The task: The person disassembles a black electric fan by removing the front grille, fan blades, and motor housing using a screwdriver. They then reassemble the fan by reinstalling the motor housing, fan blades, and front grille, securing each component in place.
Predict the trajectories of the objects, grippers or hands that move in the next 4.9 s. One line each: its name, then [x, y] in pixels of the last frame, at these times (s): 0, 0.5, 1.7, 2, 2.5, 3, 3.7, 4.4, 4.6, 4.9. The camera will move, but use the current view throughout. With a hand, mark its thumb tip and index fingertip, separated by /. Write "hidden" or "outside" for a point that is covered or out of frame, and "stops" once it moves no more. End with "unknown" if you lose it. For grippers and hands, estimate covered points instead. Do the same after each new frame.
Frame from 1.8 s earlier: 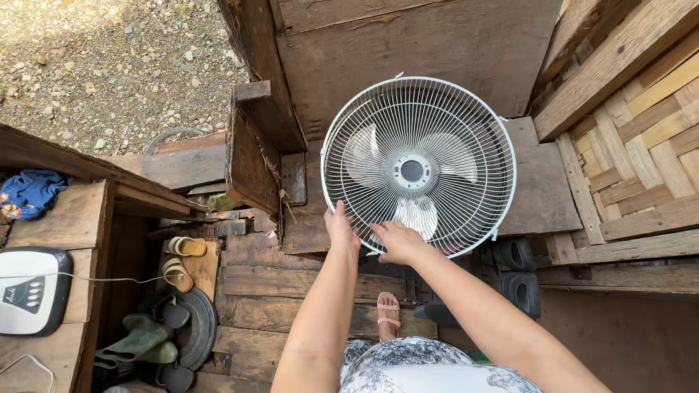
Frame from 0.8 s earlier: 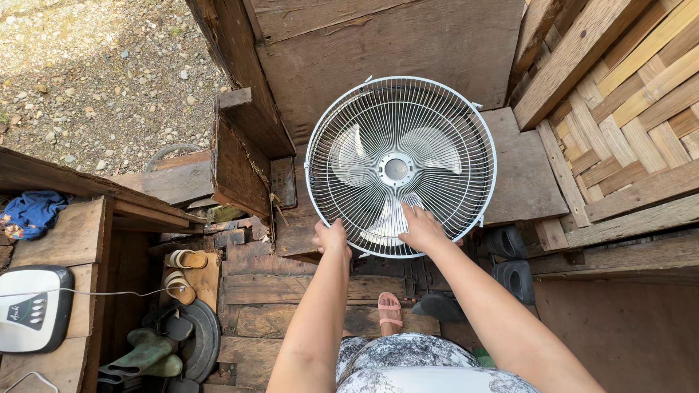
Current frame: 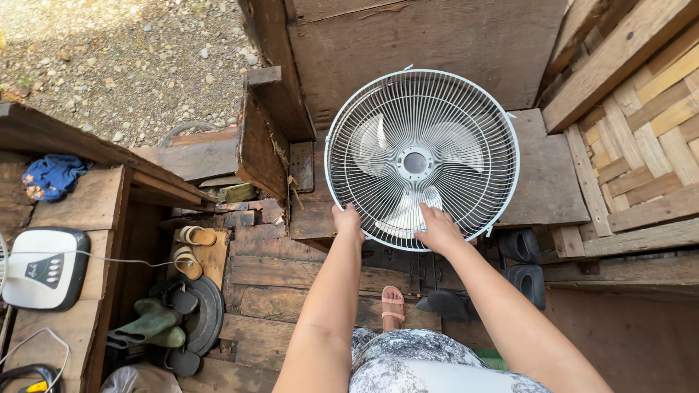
left hand: [348, 204]/[341, 202] [388, 216]/[385, 198] [215, 299]/[212, 288] [121, 365]/[114, 352] [24, 343]/[10, 333] outside outside outside outside outside
right hand: [416, 236]/[424, 202] [401, 233]/[408, 196] [214, 290]/[199, 283] [124, 355]/[102, 346] [28, 334]/[8, 336] outside outside outside outside outside

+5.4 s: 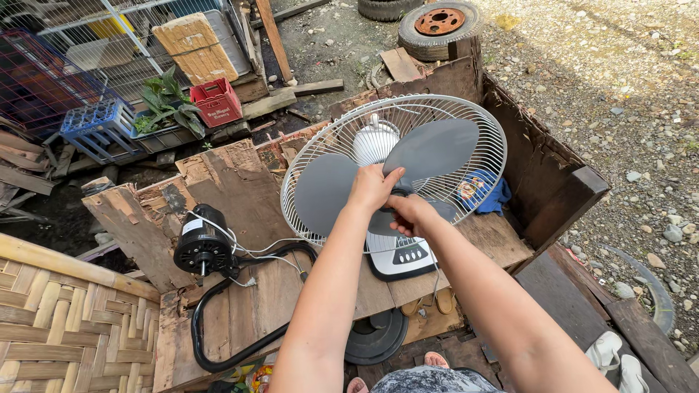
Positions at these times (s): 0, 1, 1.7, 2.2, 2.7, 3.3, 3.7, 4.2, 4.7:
right hand: [383, 201]/[395, 214] [391, 192]/[391, 207] [385, 207]/[408, 209] [386, 195]/[404, 211] [404, 192]/[394, 214] [408, 195]/[400, 212] [402, 197]/[402, 212] [404, 191]/[396, 213] [395, 197]/[405, 211]

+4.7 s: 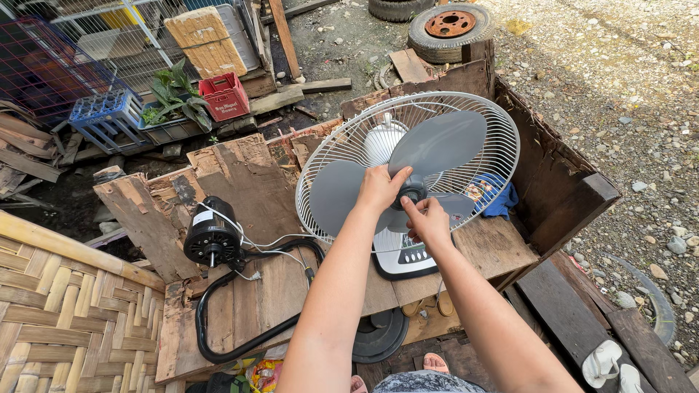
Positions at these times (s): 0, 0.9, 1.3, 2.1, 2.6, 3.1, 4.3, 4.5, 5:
dark round blade cap: [412, 195] [411, 197] [410, 195] [410, 196] [409, 197] [409, 196] [445, 201] [444, 196] [443, 194]
left hand: [410, 169]/[396, 177] [411, 169]/[395, 176] [410, 169]/[396, 176] [410, 169]/[398, 175] [410, 169]/[397, 175] [410, 169]/[397, 176] [395, 173]/[383, 152] [401, 201]/[385, 174] [412, 203]/[388, 177]
right hand: [406, 197]/[414, 212] [414, 193]/[409, 214] [411, 193]/[411, 211] [414, 193]/[405, 210] [419, 192]/[407, 211] [416, 193]/[404, 211] [441, 181]/[437, 185] [442, 173]/[434, 181] [431, 189]/[427, 191]

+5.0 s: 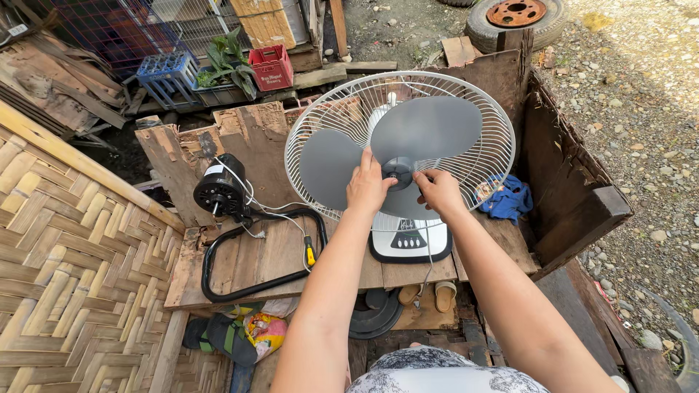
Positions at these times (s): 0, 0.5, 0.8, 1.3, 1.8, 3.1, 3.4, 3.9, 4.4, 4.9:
grey three-blade fan propeller: [398, 166] [394, 170] [393, 173] [398, 183] [413, 219] outside outside outside outside outside
dark round blade cap: [427, 181] hidden hidden hidden hidden outside outside outside outside outside
left hand: [396, 185]/[377, 157] [392, 182]/[370, 171] [392, 185]/[371, 173] [390, 193]/[372, 184] [389, 218]/[380, 206] outside outside outside outside outside
right hand: [415, 174]/[414, 177] [413, 175]/[413, 177] [414, 178]/[415, 179] [414, 183]/[415, 190] [414, 223]/[417, 225] outside outside outside outside outside

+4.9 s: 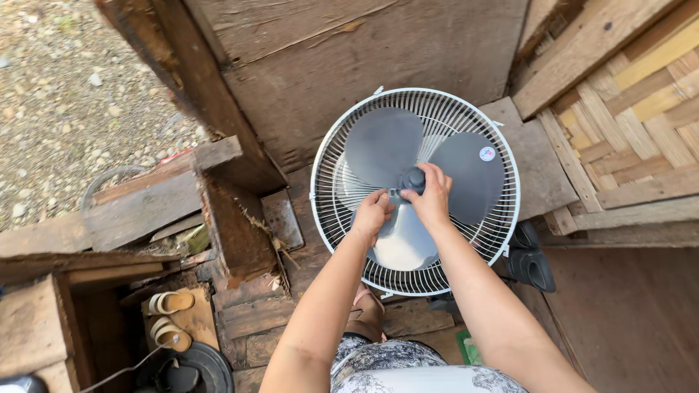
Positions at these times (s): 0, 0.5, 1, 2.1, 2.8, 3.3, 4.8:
dark round blade cap: [414, 178] [422, 196] [422, 196] hidden hidden hidden hidden
left hand: [387, 195]/[388, 190] [383, 220]/[387, 214] [418, 288]/[425, 265] outside outside outside outside
right hand: [405, 195]/[421, 166] [419, 214]/[443, 182] [429, 272]/[448, 238] outside outside outside outside

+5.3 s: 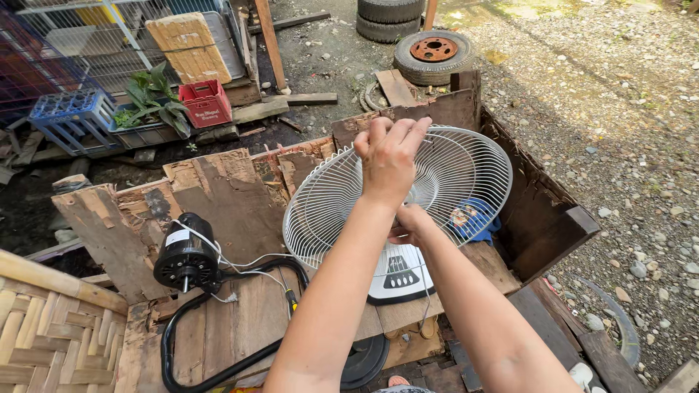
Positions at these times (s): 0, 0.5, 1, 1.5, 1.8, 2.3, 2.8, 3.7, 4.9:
right hand: [383, 204]/[387, 215] [388, 204]/[388, 216] [398, 193]/[382, 211] [383, 208]/[386, 220] [405, 193]/[382, 214] [396, 196]/[389, 199] [400, 196]/[398, 214] [389, 201]/[397, 202] [397, 201]/[389, 200]

